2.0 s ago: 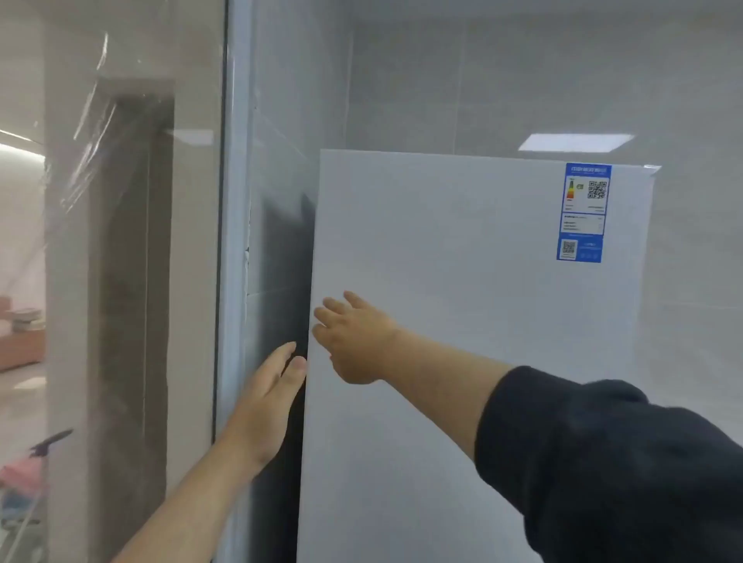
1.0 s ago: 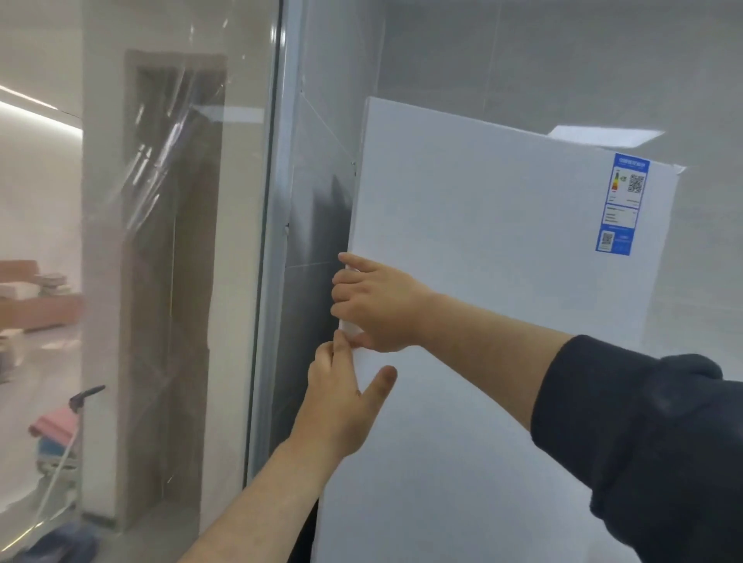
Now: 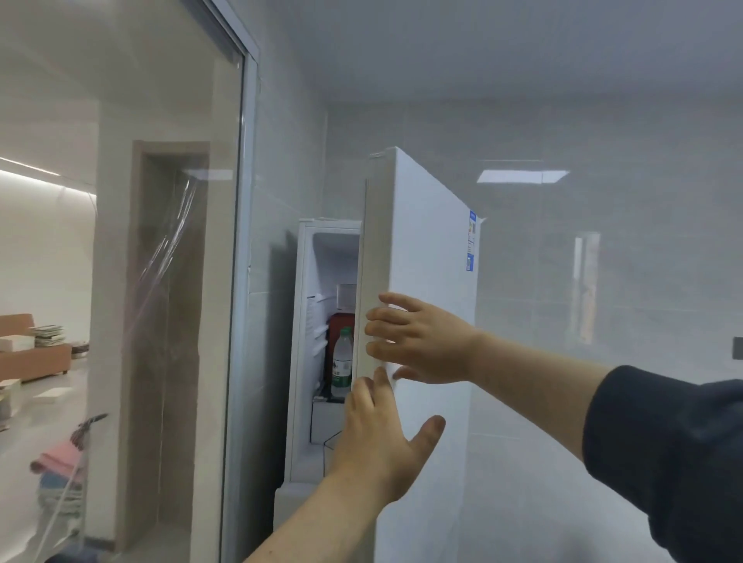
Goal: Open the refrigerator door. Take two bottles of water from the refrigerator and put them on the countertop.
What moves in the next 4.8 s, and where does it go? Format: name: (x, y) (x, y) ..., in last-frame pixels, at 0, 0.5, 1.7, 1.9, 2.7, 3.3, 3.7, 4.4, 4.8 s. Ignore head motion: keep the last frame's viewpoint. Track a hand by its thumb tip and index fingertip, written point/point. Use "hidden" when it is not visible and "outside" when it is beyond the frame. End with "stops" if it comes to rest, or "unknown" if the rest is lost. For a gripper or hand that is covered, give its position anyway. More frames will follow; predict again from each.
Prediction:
white refrigerator door: (420, 389) (481, 407) (593, 371) stops
green-capped water bottle: hidden (344, 364) (344, 364) (344, 364) (344, 364) (343, 359) (340, 351) (359, 328) (428, 367)
green-capped water bottle: hidden (365, 364) (365, 364) (365, 364) (365, 364) (362, 360) (358, 352) (392, 334) (487, 386)
left hand: (436, 415)/(381, 361) (561, 442)/(516, 361) (421, 370)/(426, 347) (351, 342)/(344, 316) (355, 329)/(339, 323) (353, 351)/(349, 350) (354, 344)/(346, 336) (383, 321)/(381, 305) (465, 363)/(484, 320)
right hand: (395, 371)/(378, 342) (498, 343)/(500, 274) (456, 372)/(459, 333) (391, 350)/(402, 324) (362, 330)/(379, 328) (356, 348)/(366, 345) (355, 341)/(361, 336) (391, 309)/(400, 300) (484, 342)/(496, 321)

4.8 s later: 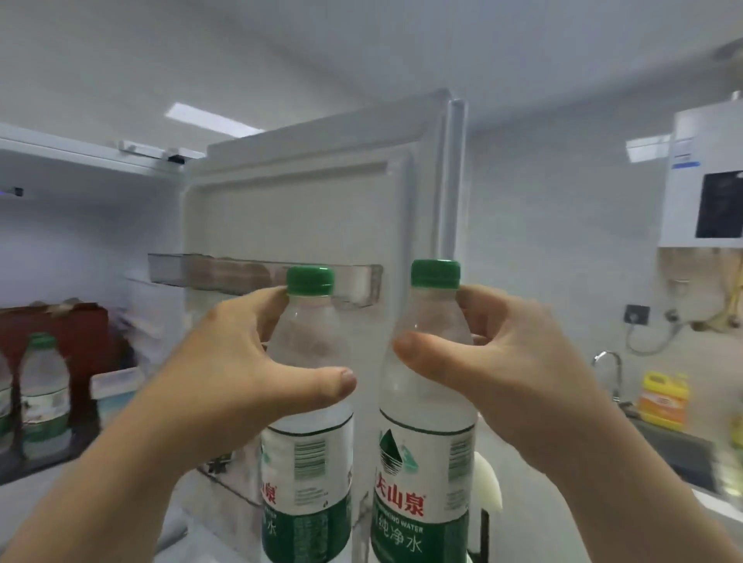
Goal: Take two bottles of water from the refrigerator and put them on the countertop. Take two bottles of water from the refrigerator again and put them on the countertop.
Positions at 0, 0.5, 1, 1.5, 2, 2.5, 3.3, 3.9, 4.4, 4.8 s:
green-capped water bottle: (308, 435) outside outside outside outside outside outside stops
green-capped water bottle: (426, 430) outside outside outside outside outside outside hidden hidden hidden
left hand: (355, 394)/(351, 309) outside outside outside outside outside outside outside/(726, 349) unknown
right hand: (394, 350)/(392, 310) outside outside outside outside outside outside outside (276, 512)/(270, 401) outside/(42, 363)

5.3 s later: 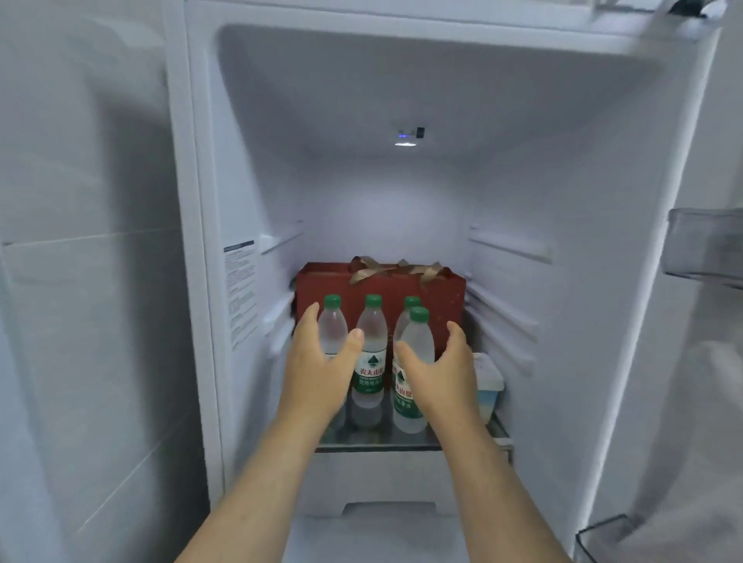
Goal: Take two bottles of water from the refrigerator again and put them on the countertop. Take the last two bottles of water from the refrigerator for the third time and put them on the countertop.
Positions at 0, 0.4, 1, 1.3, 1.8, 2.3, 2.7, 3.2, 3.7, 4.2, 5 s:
green-capped water bottle: (332, 352) (335, 351) (340, 334) (360, 301) outside hidden hidden hidden hidden hidden hidden
green-capped water bottle: (413, 371) (414, 367) (426, 361) (475, 347) hidden hidden hidden hidden hidden hidden hidden
left hand: (358, 329)/(316, 297) (357, 346)/(324, 330) (363, 354)/(336, 339) (395, 343)/(362, 313) unknown
right hand: (396, 340)/(451, 317) (392, 365)/(422, 350) (398, 374)/(425, 358) (431, 367)/(476, 335) unknown

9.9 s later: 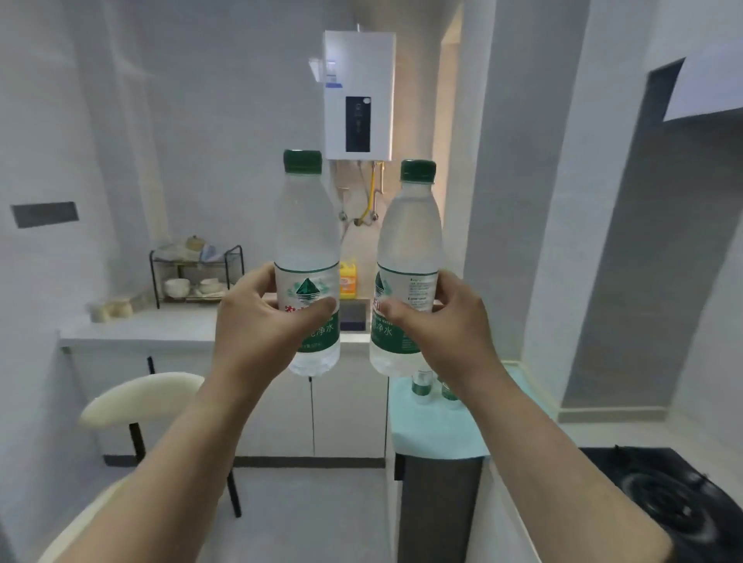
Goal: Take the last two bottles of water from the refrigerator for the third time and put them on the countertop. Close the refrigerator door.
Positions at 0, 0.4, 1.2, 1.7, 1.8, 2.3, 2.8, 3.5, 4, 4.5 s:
green-capped water bottle: (308, 263) (437, 284) (442, 375) (433, 383) (433, 384) (440, 369) (440, 369) hidden hidden hidden
green-capped water bottle: (407, 269) (507, 297) (477, 383) (468, 388) (468, 389) (469, 384) (469, 384) hidden hidden hidden
left hand: (334, 308)/(317, 275) (451, 312)/(434, 288) (451, 394)/(442, 375) (441, 400)/(430, 382) (442, 401)/(430, 383) (421, 360)/(409, 345) (378, 248)/(361, 224) (163, 217)/(78, 142) outside outside
right hand: (380, 304)/(396, 280) (488, 318)/(501, 303) (465, 397)/(478, 386) (456, 403)/(468, 388) (456, 403)/(469, 389) (475, 368)/(488, 358) (459, 258)/(463, 236) (229, 230)/(221, 192) outside outside

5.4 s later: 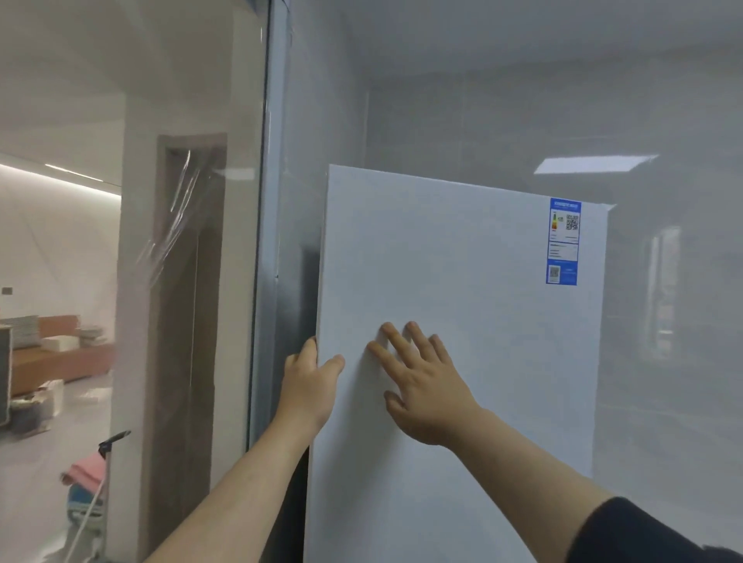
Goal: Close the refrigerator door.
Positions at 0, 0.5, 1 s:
white refrigerator door: (459, 389) (456, 366) (447, 358)
left hand: (342, 355)/(346, 346) (338, 324)/(344, 329) (362, 329)/(316, 317)
right hand: (387, 391)/(375, 338) (371, 364)/(368, 330) (369, 366)/(366, 328)

